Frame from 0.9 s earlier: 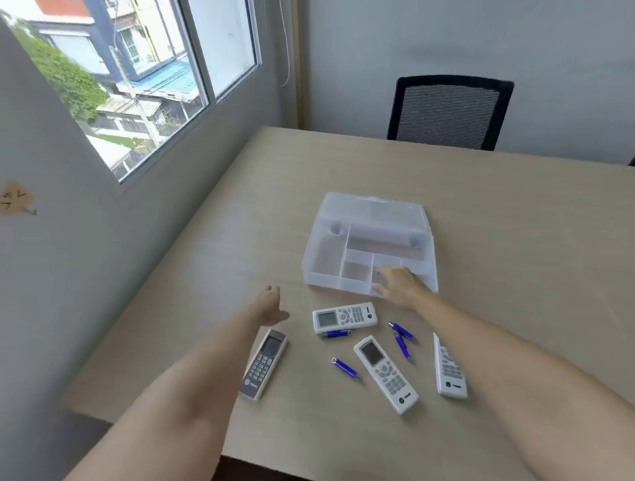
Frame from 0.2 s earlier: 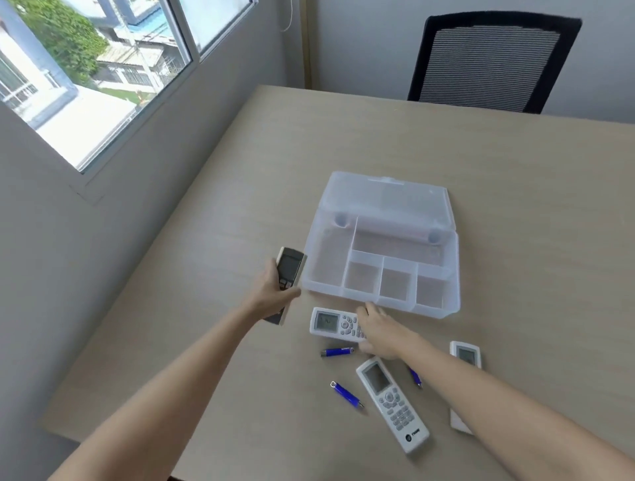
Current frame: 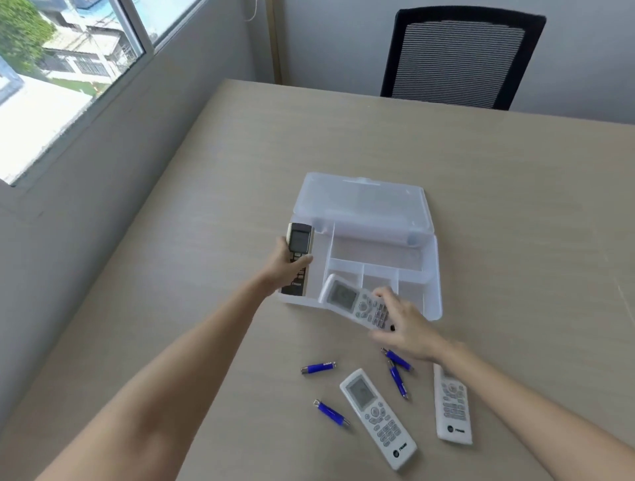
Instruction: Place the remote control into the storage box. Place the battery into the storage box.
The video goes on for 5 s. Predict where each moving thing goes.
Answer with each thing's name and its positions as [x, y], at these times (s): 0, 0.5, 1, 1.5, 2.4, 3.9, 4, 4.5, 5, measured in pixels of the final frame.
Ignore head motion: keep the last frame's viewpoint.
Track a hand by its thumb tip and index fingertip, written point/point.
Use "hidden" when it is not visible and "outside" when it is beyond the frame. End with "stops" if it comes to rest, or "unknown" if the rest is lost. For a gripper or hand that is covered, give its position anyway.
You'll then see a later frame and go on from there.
dark-faced remote control: [298, 258] [314, 272] [315, 271] stops
white remote control: [359, 304] [369, 250] [361, 256] [367, 260] hidden hidden hidden hidden hidden
white remote control: [378, 418] [378, 418] [378, 418] [380, 423] [368, 251] hidden hidden hidden hidden
white remote control: [452, 399] [452, 399] [452, 399] [450, 392] [471, 257] [366, 252] stops
blue battery: [319, 367] [319, 367] [319, 367] [319, 367] [319, 367] [321, 368] [320, 367] [333, 402] [358, 298]
blue battery: [330, 414] [330, 414] [330, 414] [330, 414] [330, 414] [330, 414] [330, 414] [333, 414] [363, 300]
blue battery: [397, 359] [397, 359] [397, 359] [397, 359] [397, 359] [388, 352] [389, 352] [398, 370] [450, 290]
blue battery: [398, 381] [398, 381] [398, 381] [398, 381] [398, 381] [398, 381] [398, 381] [395, 379] [448, 292]
left hand: [309, 257]/[297, 250] [309, 267]/[305, 263] [308, 267]/[305, 258] [358, 413]/[386, 394] [369, 242]/[376, 237] [322, 370]/[319, 360] [307, 363]/[311, 360] [331, 416]/[327, 390] [357, 308]/[362, 311]
right hand: [368, 332]/[369, 306] [376, 248]/[370, 236] [379, 255]/[373, 244] [449, 403]/[475, 396] [473, 261]/[467, 249] [392, 352]/[395, 353] [395, 359]/[397, 352] [386, 387]/[401, 375] [447, 295]/[444, 294]

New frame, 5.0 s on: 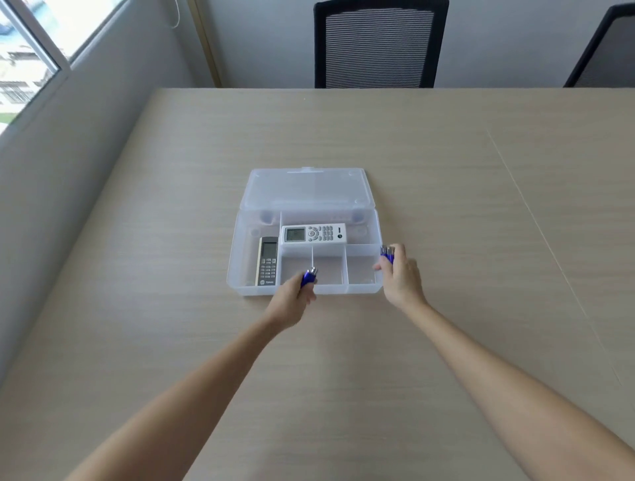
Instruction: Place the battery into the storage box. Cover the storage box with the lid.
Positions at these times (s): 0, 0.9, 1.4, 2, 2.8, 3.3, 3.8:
blue battery: [307, 277] [337, 249] [360, 273] hidden hidden hidden hidden
blue battery: [311, 278] [341, 251] [370, 269] hidden hidden hidden hidden
blue battery: [390, 255] [356, 271] [356, 271] [356, 271] [356, 271] hidden hidden
blue battery: [386, 256] [351, 272] [351, 272] [351, 272] [351, 272] hidden hidden
clear storage box lid: [308, 188] [308, 188] [308, 188] [308, 188] [308, 168] [306, 240] [306, 243]
left hand: [306, 285]/[313, 288] [338, 257]/[333, 263] [372, 276]/[355, 266] [293, 292]/[236, 245] [294, 289]/[241, 246] [249, 264]/[209, 266] [280, 286]/[235, 267]
right hand: [386, 259]/[384, 259] [382, 269]/[384, 269] [381, 269]/[381, 270] [376, 215]/[383, 216] [388, 163]/[379, 166] [352, 264]/[374, 242] [324, 281]/[386, 252]

